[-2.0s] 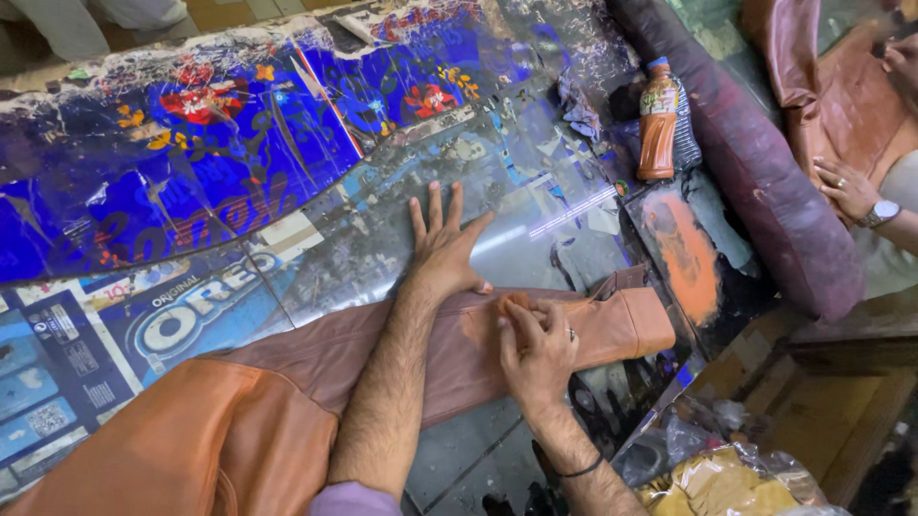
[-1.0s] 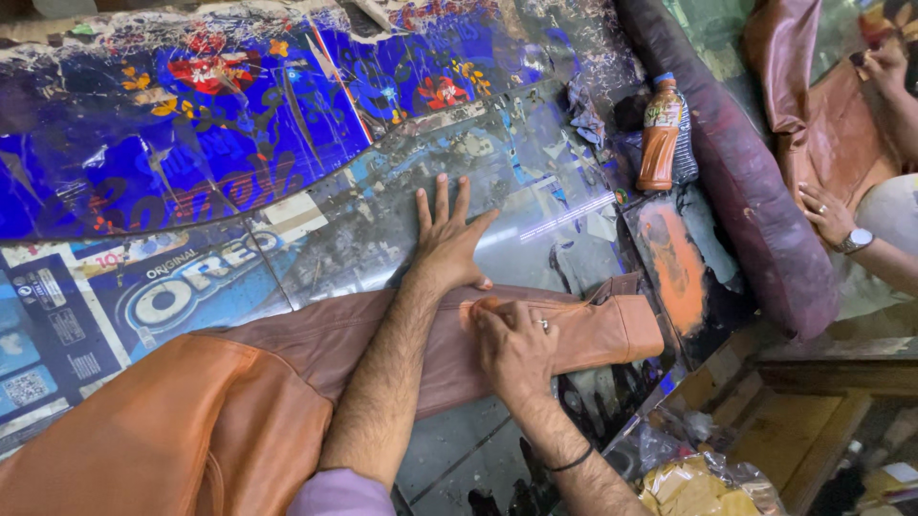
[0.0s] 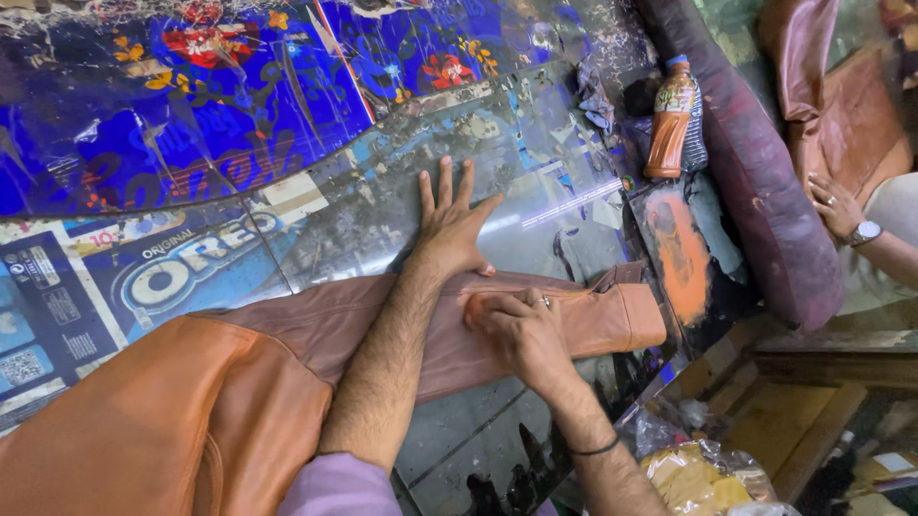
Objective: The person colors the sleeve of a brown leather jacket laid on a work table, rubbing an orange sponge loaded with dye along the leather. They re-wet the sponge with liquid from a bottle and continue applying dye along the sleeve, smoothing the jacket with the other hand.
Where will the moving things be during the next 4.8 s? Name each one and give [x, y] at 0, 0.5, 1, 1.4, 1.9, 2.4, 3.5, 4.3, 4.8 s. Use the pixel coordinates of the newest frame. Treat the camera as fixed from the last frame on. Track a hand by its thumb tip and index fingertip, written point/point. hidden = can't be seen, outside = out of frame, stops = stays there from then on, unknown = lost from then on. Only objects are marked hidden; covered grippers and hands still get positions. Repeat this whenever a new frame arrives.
orange sponge: [479, 310] [539, 338] [516, 311] [571, 308] [558, 302] [528, 297] [591, 342] [647, 362] [696, 298]
left hand: [486, 276]/[499, 198] [487, 279]/[498, 198] [484, 280]/[496, 200] [483, 283]/[495, 202] [482, 280]/[494, 200] [482, 282]/[493, 202] [470, 284]/[479, 203] [454, 275]/[463, 184] [498, 226]/[467, 171]
right hand: [492, 338]/[478, 322] [539, 367]/[538, 350] [509, 328]/[509, 311] [563, 319]/[561, 305] [554, 314]/[553, 300] [525, 323]/[521, 305] [593, 366]/[586, 347] [654, 365]/[657, 348] [709, 294]/[716, 279]

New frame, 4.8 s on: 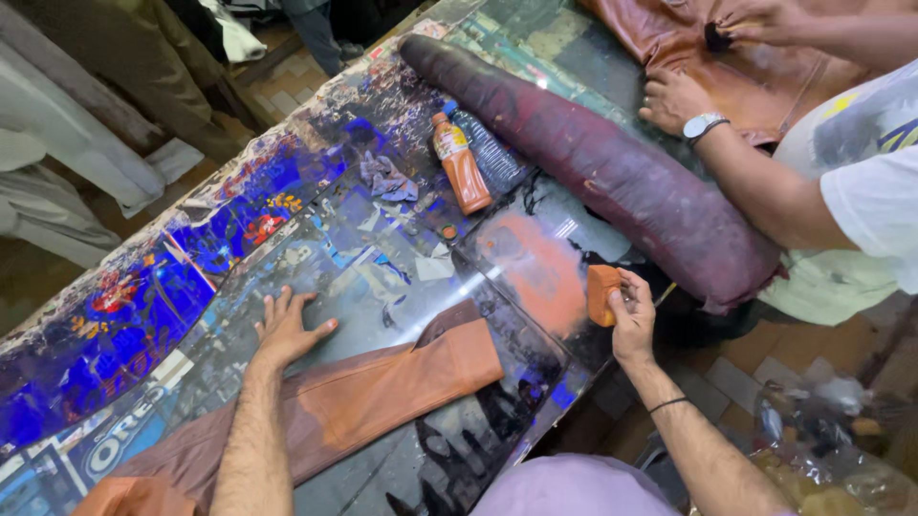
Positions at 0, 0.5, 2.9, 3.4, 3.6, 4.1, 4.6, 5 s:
orange sponge: [602, 294] [575, 299] hidden hidden hidden [581, 259] [586, 271] [586, 271]
plastic bottle of orange dye: [459, 163] [459, 163] [454, 156] [463, 243] [466, 249] [472, 242] [464, 239] [459, 237]
left hand: [348, 319]/[319, 284] [363, 330]/[347, 316] [481, 158]/[432, 137] [494, 253]/[456, 225] [492, 261]/[452, 230] [498, 255]/[459, 227] [492, 252]/[455, 227] [491, 251]/[454, 226]
right hand: [612, 285]/[618, 265] [582, 294]/[582, 274] unknown

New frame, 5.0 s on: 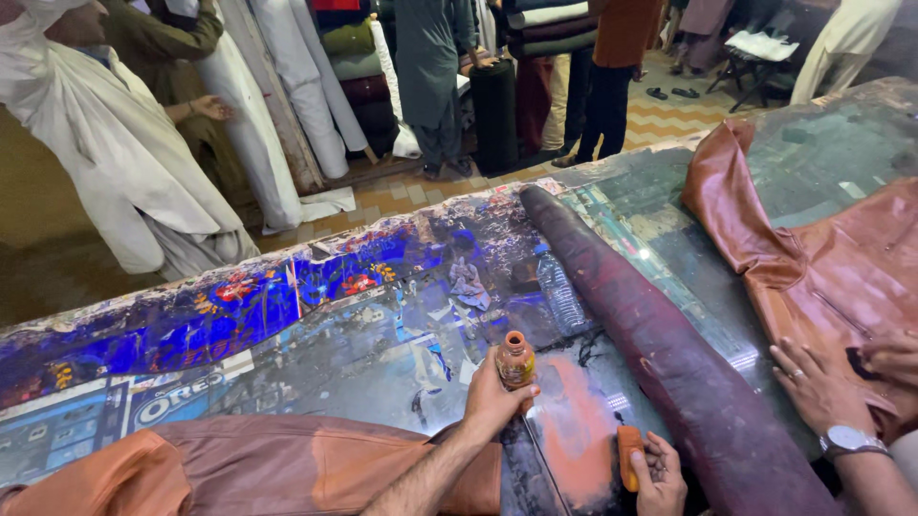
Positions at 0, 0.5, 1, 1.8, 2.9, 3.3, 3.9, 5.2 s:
left hand: [539, 392]/[514, 354] [533, 388]/[509, 354] [529, 390]/[506, 349] [499, 398]/[499, 362] stops
right hand: [633, 438]/[650, 414] [633, 445]/[648, 423] [635, 450]/[648, 429] [629, 459]/[643, 438] stops

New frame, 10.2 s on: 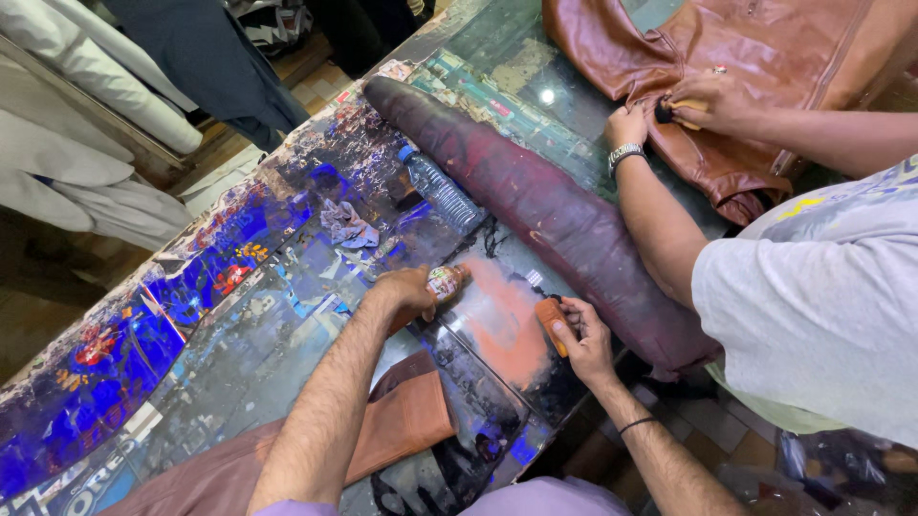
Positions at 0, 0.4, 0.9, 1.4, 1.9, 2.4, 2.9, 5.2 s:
plastic bottle of orange dye: [440, 284] [442, 284] [441, 283] [437, 284] [432, 285] [434, 281] [440, 276] [412, 209]
left hand: [426, 318]/[421, 281] [428, 319]/[422, 281] [429, 319]/[423, 280] [427, 320]/[423, 282] [422, 320]/[418, 282] [423, 317]/[419, 278] [426, 313]/[423, 273] [443, 188]/[385, 184]
right hand: [551, 316]/[558, 290] [550, 314]/[558, 287] [548, 312]/[557, 283] [548, 312]/[559, 283] [546, 312]/[558, 285] [546, 313]/[557, 285] [545, 312]/[557, 284] [662, 125]/[664, 121]

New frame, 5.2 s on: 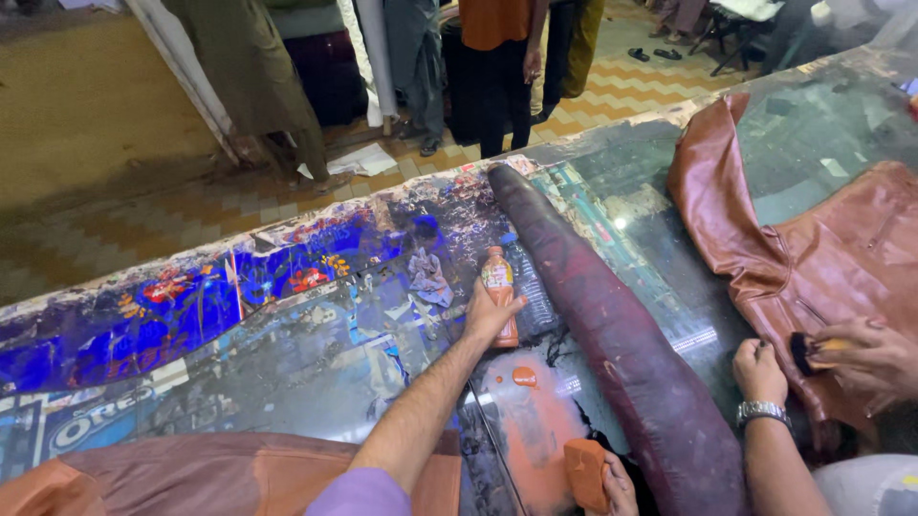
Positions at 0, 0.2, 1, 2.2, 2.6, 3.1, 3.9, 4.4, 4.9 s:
orange sponge: [585, 473] [588, 473] [559, 397] outside [407, 486] [395, 489] [279, 465] [270, 447] [313, 472]
left hand: [537, 289]/[483, 262] [514, 315]/[459, 272] outside [214, 514]/[219, 494] [124, 442]/[114, 434] [153, 427]/[156, 415] outside/[248, 441] stops
right hand: [765, 320]/[768, 317] [651, 406]/[635, 390] [567, 406]/[563, 386] outside/[465, 499] [411, 495]/[427, 467] [398, 492]/[414, 455] [287, 492]/[278, 476] [277, 465]/[262, 462] [311, 496]/[303, 488]

